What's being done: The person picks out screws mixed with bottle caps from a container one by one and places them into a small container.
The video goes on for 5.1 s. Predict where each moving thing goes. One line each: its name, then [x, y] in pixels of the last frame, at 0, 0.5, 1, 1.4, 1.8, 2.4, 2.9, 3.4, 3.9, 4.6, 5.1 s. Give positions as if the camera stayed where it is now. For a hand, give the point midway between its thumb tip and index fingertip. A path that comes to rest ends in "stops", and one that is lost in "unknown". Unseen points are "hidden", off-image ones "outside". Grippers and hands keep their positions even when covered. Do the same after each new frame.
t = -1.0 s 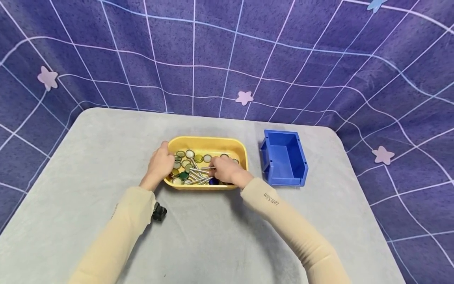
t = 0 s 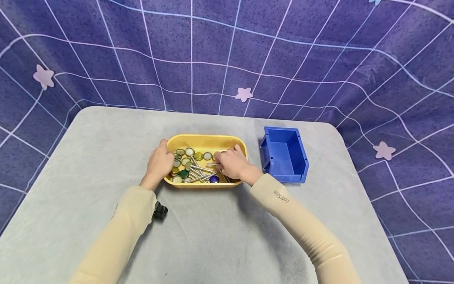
silver screw: [212, 165] [214, 159] [217, 149] [224, 140] [230, 136] [254, 127] [277, 130] [276, 159] stops
right hand: [214, 166] [213, 162] [217, 154] [223, 145] [230, 141] [253, 133] [275, 137] [280, 140] [264, 136] [236, 141] [213, 149]

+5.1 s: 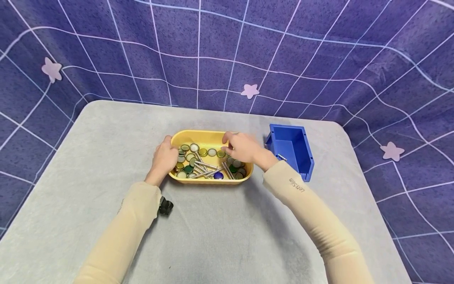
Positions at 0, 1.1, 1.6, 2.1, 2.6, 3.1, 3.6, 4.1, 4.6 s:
silver screw: [207, 166] [207, 166] [202, 164] [201, 160] [202, 159] [208, 148] [217, 143] [231, 134] [247, 127]
right hand: [218, 146] [202, 170] [201, 166] [200, 164] [201, 163] [207, 153] [216, 149] [231, 139] [246, 134]

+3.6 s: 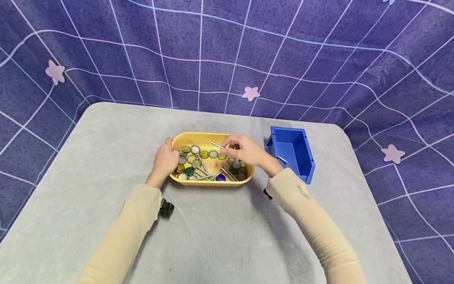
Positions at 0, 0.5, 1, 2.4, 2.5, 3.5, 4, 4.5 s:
silver screw: [218, 145] [232, 136] [248, 130] [289, 128] [288, 131] [283, 154] stops
right hand: [217, 151] [232, 141] [247, 136] [287, 133] [289, 134] [256, 138] [237, 150] [222, 167]

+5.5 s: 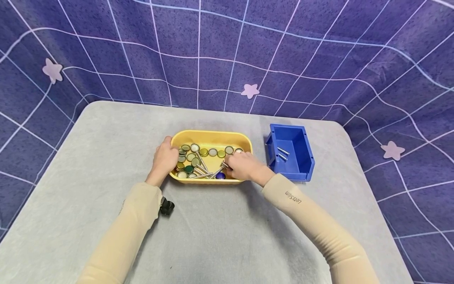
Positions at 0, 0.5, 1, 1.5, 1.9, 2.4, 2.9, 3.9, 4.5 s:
silver screw: [225, 166] [222, 164] [220, 165] [219, 161] [218, 158] [220, 148] [227, 140] [251, 128] [268, 124]
right hand: [224, 170] [221, 165] [222, 168] [219, 164] [217, 161] [220, 152] [226, 145] [248, 134] [265, 131]

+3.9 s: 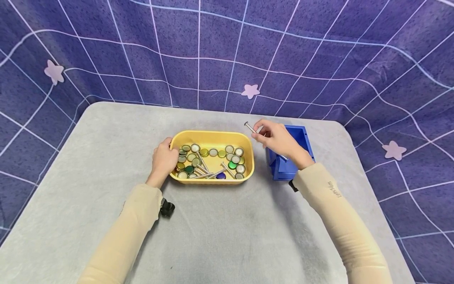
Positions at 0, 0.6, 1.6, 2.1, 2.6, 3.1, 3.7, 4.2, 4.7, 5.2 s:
silver screw: [251, 129] [268, 124] [286, 133] [287, 146] stops
silver screw: [228, 171] [228, 171] [228, 171] [228, 171] [228, 171] [228, 171] [228, 171] [226, 168] [224, 165] [223, 163]
right hand: [248, 134] [265, 131] [284, 138] [285, 142] [269, 136] [243, 143] [225, 163] [226, 173] [225, 169] [223, 165]

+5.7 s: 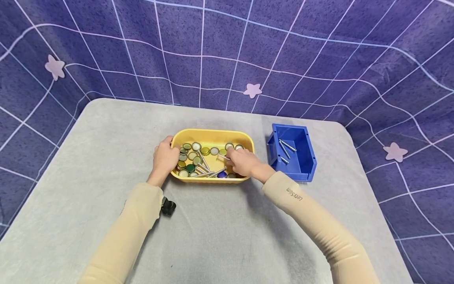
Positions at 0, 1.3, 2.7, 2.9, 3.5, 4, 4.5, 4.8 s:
silver screw: [224, 158] [224, 150] [260, 126] [268, 126] [286, 131] [288, 145] [287, 147] hidden
right hand: [223, 161] [221, 155] [255, 132] [264, 132] [282, 137] [287, 143] [278, 140] [262, 139]

